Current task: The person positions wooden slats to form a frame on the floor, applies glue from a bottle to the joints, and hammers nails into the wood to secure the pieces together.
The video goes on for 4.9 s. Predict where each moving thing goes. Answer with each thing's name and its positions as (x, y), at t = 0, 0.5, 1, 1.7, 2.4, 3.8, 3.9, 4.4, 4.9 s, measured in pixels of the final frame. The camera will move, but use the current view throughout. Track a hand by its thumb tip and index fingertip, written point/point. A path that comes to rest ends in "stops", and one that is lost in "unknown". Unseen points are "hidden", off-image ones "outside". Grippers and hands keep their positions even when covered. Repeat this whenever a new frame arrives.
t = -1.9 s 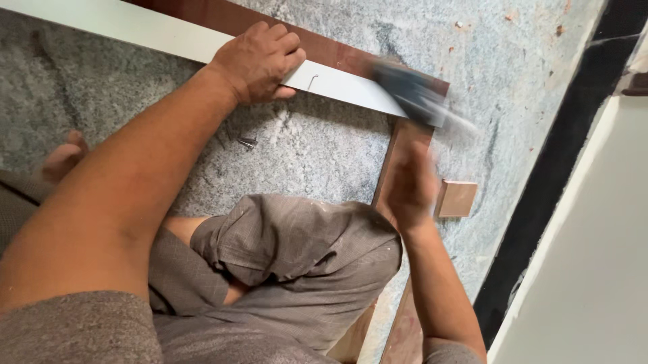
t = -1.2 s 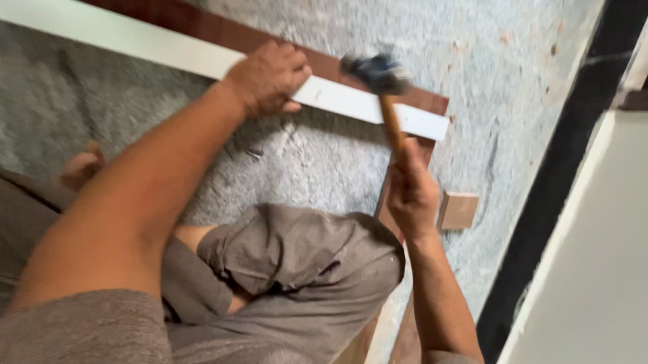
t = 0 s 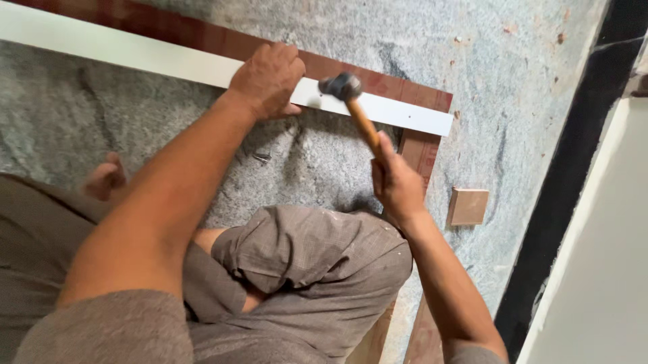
ball-peen hammer with wooden handle: (362, 121) (369, 105) (401, 242) (361, 239) (361, 251) (391, 234) (428, 227) (479, 168) (465, 165)
small steel nail: hidden hidden hidden hidden (311, 120) (445, 122) (447, 122) (445, 121) (452, 122)
left hand: (298, 111)/(296, 73) (300, 109)/(299, 70) (280, 121)/(281, 107) (248, 133)/(243, 121) (306, 125)/(311, 117) (443, 124)/(452, 121) (445, 124)/(456, 118) (442, 122)/(471, 100) (451, 122)/(482, 100)
right hand: (382, 159)/(386, 141) (381, 149)/(389, 117) (382, 275)/(411, 264) (365, 264)/(388, 260) (370, 275)/(397, 277) (386, 270)/(413, 258) (403, 266)/(433, 254) (451, 212)/(483, 195) (447, 202)/(477, 186)

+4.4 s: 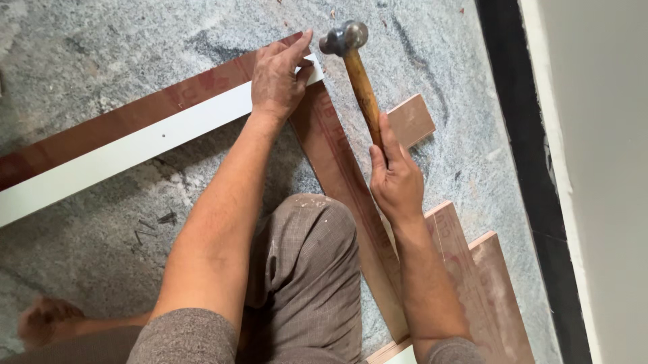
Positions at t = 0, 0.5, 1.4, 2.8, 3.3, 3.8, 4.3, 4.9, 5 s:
ball-peen hammer with wooden handle: (362, 89) (348, 94) (408, 92) (502, 127) (416, 106) (353, 186) (352, 189) (355, 198) (360, 197)
small steel nail: hidden hidden hidden hidden hidden hidden hidden (203, 127) (245, 91)
left hand: (310, 64)/(313, 23) (312, 59)/(314, 19) (256, 48)/(226, 8) (252, 46)/(223, 6) (251, 45)/(220, 5) (184, 133)/(176, 120) (162, 193)/(163, 193) (211, 136)/(199, 120) (252, 94)/(248, 80)
right hand: (370, 148)/(382, 114) (362, 140)/(371, 109) (382, 154)/(404, 125) (384, 160)/(436, 135) (377, 148)/(401, 115) (349, 243)/(364, 205) (349, 243)/(366, 205) (349, 252)/(369, 214) (351, 250)/(370, 214)

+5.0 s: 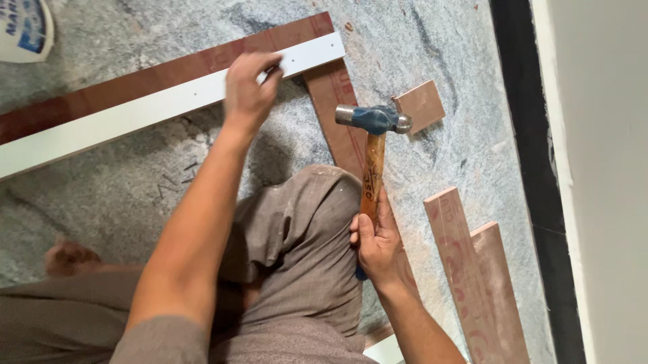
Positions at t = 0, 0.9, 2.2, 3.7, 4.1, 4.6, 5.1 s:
ball-peen hammer with wooden handle: (373, 170) (370, 123) (374, 73) (342, 85) (435, 100) (366, 76) (392, 130)
small steel nail: (277, 65) (310, 52) stops
left hand: (284, 67)/(282, 53) (313, 52)/(313, 38) (278, 44)/(255, 5) (278, 39)/(257, 1) (281, 41)/(257, 2) (279, 38)/outside (174, 130)/(174, 125)
right hand: (361, 218)/(381, 186) (369, 180)/(386, 149) (378, 136)/(384, 102) (354, 128)/(363, 98) (372, 122)/(393, 93) (372, 120)/(388, 90) (366, 194)/(384, 158)

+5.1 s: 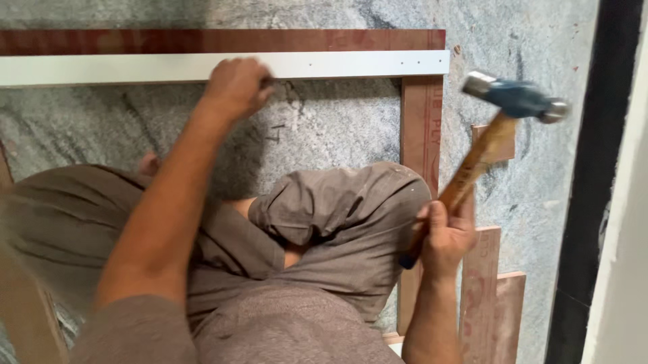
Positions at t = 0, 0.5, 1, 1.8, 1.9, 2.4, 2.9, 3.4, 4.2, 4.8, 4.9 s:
ball-peen hammer with wooden handle: (481, 154) (427, 152) (429, 86) (326, 35) (306, 37) (302, 51) (233, 73) (233, 73) (293, 55) (262, 78) (246, 78)
small steel nail: hidden hidden (221, 56) (197, 54) (198, 56) (188, 61) (181, 58) (182, 61) (193, 69) stops
left hand: (273, 92)/(273, 88) (285, 113)/(284, 114) (230, 45)/(228, 31) (209, 46)/(204, 35) (207, 51)/(205, 40) (196, 54)/(193, 42) (197, 54)/(161, 16) (196, 53)/(158, 17) (186, 80)/(170, 47) (191, 90)/(182, 62) (192, 89)/(183, 62)
right hand: (435, 203)/(461, 176) (399, 194)/(427, 163) (374, 153)/(415, 115) (321, 107)/(331, 79) (308, 110)/(318, 81) (306, 112)/(313, 88) (268, 122)/(255, 87) (265, 119)/(251, 86) (309, 110)/(314, 74) (287, 123)/(282, 90) (279, 127)/(269, 93)

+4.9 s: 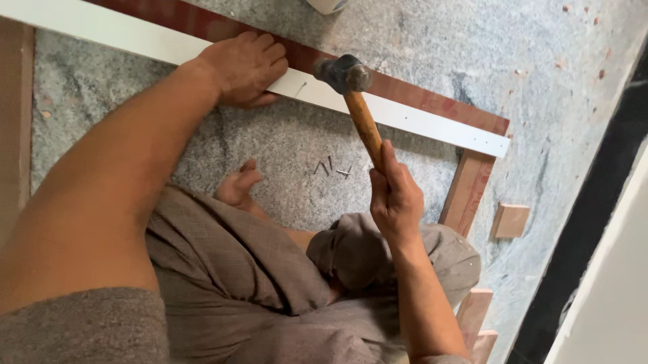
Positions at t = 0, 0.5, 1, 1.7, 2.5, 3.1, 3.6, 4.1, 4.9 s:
ball-peen hammer with wooden handle: (362, 119) (364, 111) (374, 112) (366, 129) (455, 145) (342, 108) (433, 122) (426, 102) (426, 100)
left hand: (271, 98)/(273, 68) (272, 98)/(274, 68) (274, 98)/(277, 68) (275, 103)/(277, 72) (277, 99)/(279, 71) (277, 95)/(277, 58) (276, 98)/(274, 64) (270, 96)/(265, 64) (344, 152)/(340, 148)
right hand: (374, 174)/(389, 145) (379, 169)/(386, 139) (382, 174)/(399, 147) (370, 170)/(387, 141) (401, 173)/(420, 154) (362, 156)/(362, 126) (421, 164)/(449, 141) (411, 148)/(451, 125) (413, 137)/(448, 112)

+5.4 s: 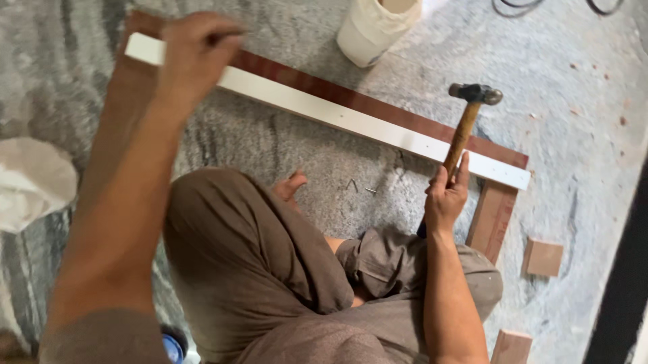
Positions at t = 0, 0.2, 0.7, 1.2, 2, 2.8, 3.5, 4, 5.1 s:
ball-peen hammer with wooden handle: (461, 140) (457, 141) (443, 143) (418, 142) (299, 114) (306, 114) (304, 116) (293, 107) (306, 99)
small steel nail: (229, 35) (219, 77) (258, 87) (261, 86) (259, 84) (256, 84) (261, 84) (257, 85) (264, 92)
left hand: (234, 38)/(238, 30) (218, 66)/(224, 60) (272, 87)/(271, 79) (268, 90)/(267, 68) (269, 86)/(268, 60) (265, 85)/(263, 58) (270, 86)/(267, 63) (269, 85)/(265, 57) (253, 101)/(251, 67)
right hand: (441, 163)/(471, 144) (439, 163)/(470, 144) (430, 166)/(461, 146) (404, 186)/(421, 167) (316, 162)/(316, 130) (322, 161)/(324, 132) (320, 160)/(322, 131) (316, 156)/(311, 124) (330, 153)/(327, 121)

